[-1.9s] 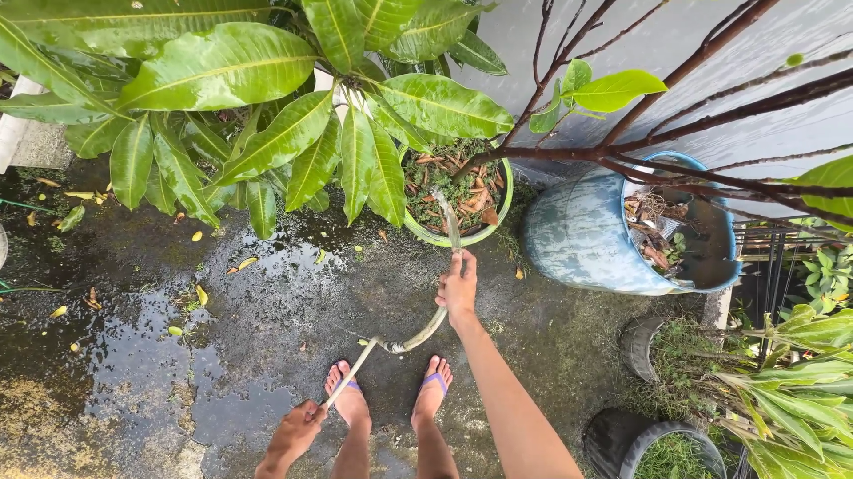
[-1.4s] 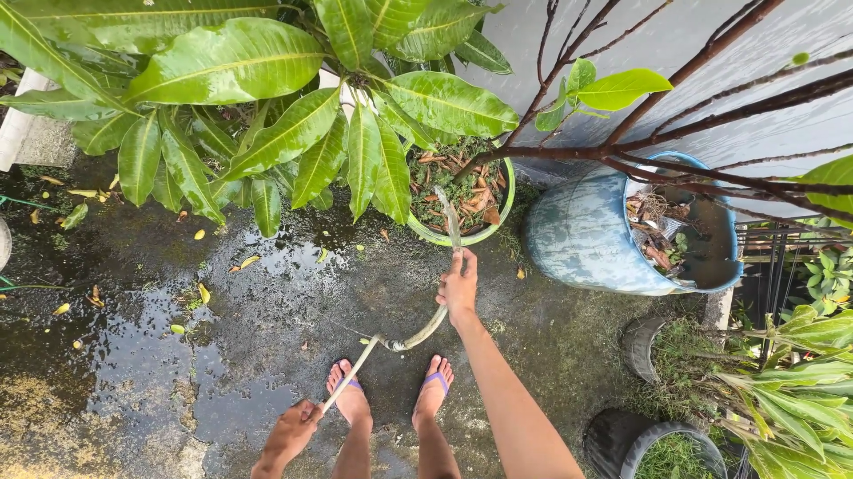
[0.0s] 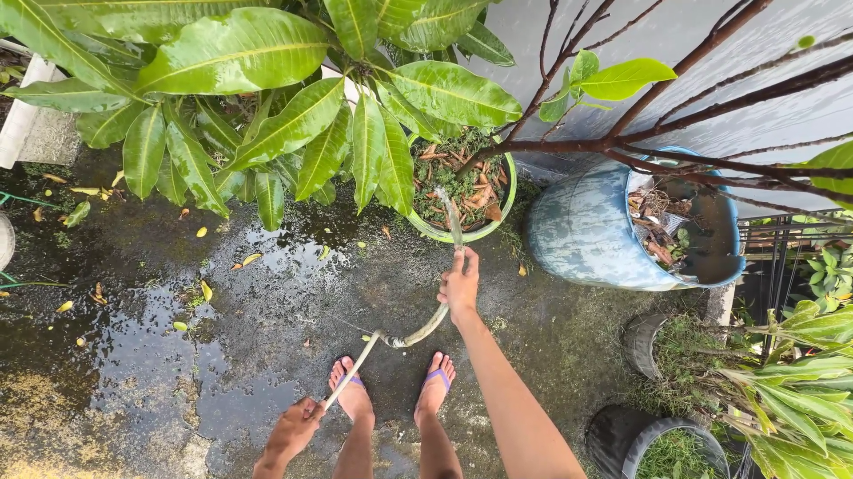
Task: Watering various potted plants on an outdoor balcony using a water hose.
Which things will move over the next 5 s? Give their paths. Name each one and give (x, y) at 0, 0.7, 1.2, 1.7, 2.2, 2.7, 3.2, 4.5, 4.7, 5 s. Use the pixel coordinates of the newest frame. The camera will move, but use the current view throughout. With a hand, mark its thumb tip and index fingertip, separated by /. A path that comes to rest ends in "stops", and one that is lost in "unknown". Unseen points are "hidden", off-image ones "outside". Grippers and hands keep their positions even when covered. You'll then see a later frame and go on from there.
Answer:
pale water hose: (396, 342) (393, 341) (392, 342) (393, 344) (406, 341) (416, 331) (419, 321) (395, 317) (400, 322) (401, 325)
right hand: (459, 254)/(456, 251) (455, 253)/(452, 249) (455, 254)/(451, 254) (461, 260)/(459, 257) (486, 262)/(484, 261) (500, 251)/(496, 251) (497, 228)/(493, 229) (458, 220)/(457, 217) (463, 226)/(460, 224) (464, 232)/(462, 228)

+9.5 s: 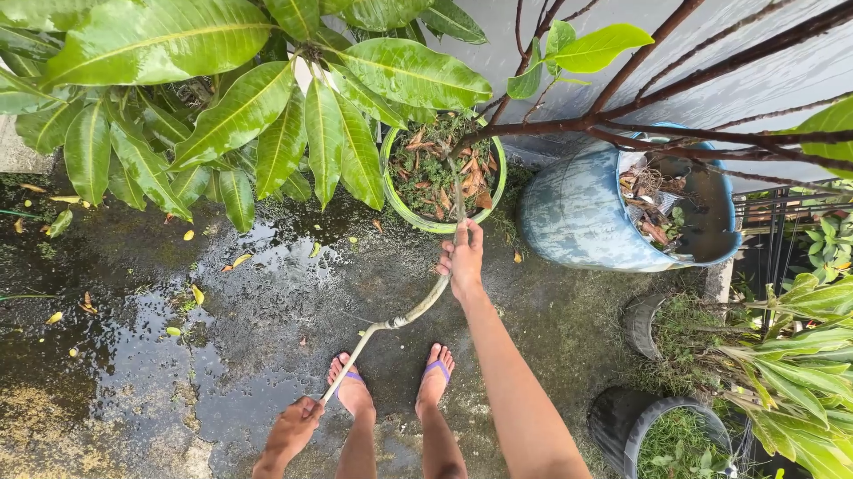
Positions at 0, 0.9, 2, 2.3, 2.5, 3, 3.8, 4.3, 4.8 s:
pale water hose: (397, 322) (407, 318) (407, 320) (408, 319) (408, 321) (405, 320) (311, 333) (224, 312) (216, 307)
left hand: (321, 406)/(320, 415) (319, 407)/(318, 416) (320, 405)/(319, 415) (319, 405)/(318, 416) (320, 405)/(318, 415) (322, 410)/(320, 421) (291, 435)/(290, 444) (254, 453)/(264, 458) (235, 454)/(246, 458)
right hand: (461, 226)/(459, 225) (482, 230)/(478, 229) (482, 231)/(478, 230) (483, 231)/(479, 230) (483, 232)/(478, 231) (479, 229)/(475, 229) (280, 220)/(289, 210) (165, 182)/(176, 180) (151, 184)/(160, 182)

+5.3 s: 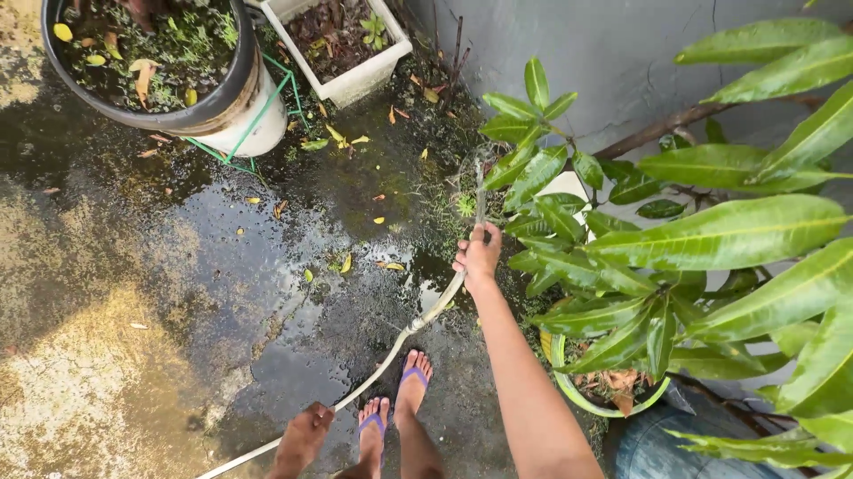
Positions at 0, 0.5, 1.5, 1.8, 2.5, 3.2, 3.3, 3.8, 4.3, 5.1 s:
pale water hose: (416, 325) (405, 306) (381, 275) (381, 274) (387, 278) (379, 273) (384, 270) (389, 268) (400, 278) (399, 282)
left hand: (331, 412)/(326, 416) (356, 385)/(355, 388) (276, 380)/(276, 384) (295, 371)/(293, 376) (289, 381)/(284, 388) (297, 379)/(297, 384) stops
right hand: (479, 227)/(477, 223) (474, 216)/(474, 215) (456, 211)/(457, 213) (463, 218)/(462, 219) (475, 229)/(474, 231) (452, 211)/(453, 214) (456, 205)/(459, 208) (468, 205)/(472, 207) (487, 220)/(489, 224) (487, 227)/(489, 229)

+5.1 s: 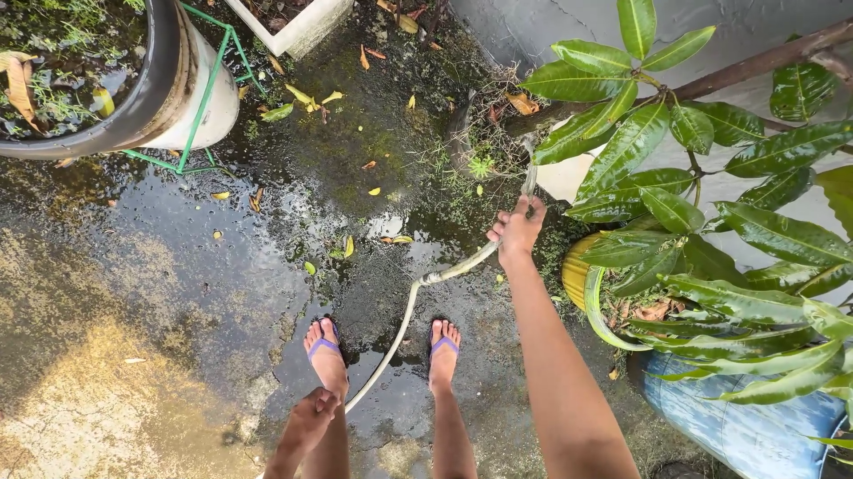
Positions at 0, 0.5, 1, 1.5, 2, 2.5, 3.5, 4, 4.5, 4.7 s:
right hand: (523, 199)/(524, 199) (518, 199)/(519, 199) (513, 200)/(515, 199) (508, 194)/(509, 196) (508, 188)/(510, 190) (512, 178)/(506, 174) (517, 184)/(508, 179) stops

